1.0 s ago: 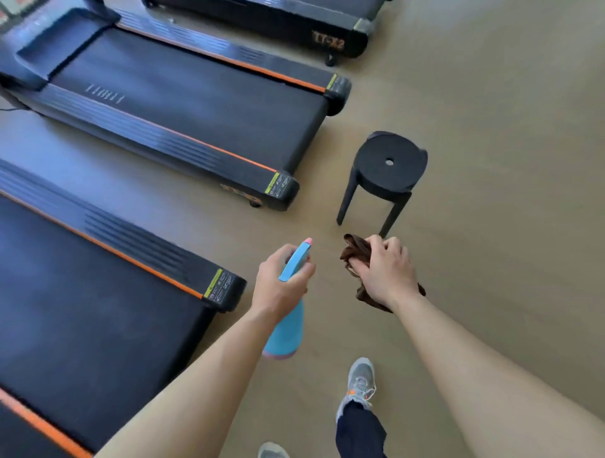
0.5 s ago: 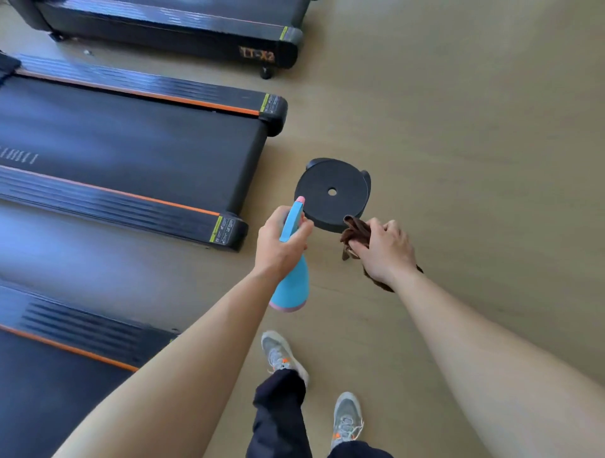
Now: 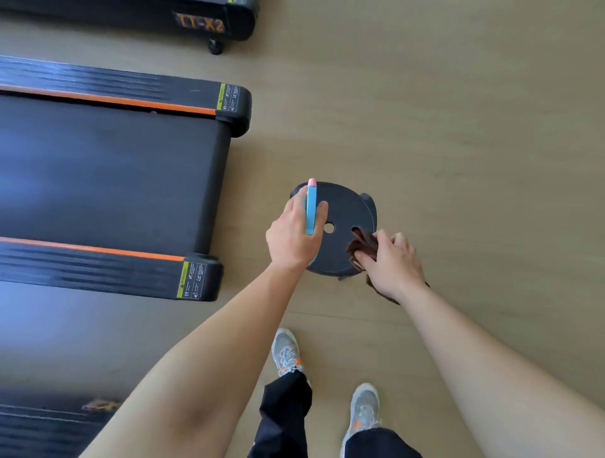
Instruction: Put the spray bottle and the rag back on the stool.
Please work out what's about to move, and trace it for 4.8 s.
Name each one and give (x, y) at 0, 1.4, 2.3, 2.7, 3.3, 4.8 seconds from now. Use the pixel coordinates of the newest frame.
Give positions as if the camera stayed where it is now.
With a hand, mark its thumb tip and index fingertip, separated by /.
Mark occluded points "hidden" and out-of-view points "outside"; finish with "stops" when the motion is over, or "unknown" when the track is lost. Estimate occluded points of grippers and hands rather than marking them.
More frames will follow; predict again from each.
blue spray bottle: (308, 219) (329, 219) stops
brown rag: (369, 257) (398, 246) (431, 210) (461, 198) (491, 195) (420, 248)
left hand: (318, 199)/(304, 189) (383, 246)/(384, 226) (422, 177)/(407, 183) (424, 211)/(423, 214) (447, 245)/(439, 233) (391, 245)/(389, 223)
right hand: (357, 251)/(373, 244) (380, 248)/(383, 239) (431, 180)/(427, 187) (454, 160)/(468, 165) (524, 114)/(532, 122) (427, 248)/(414, 236)

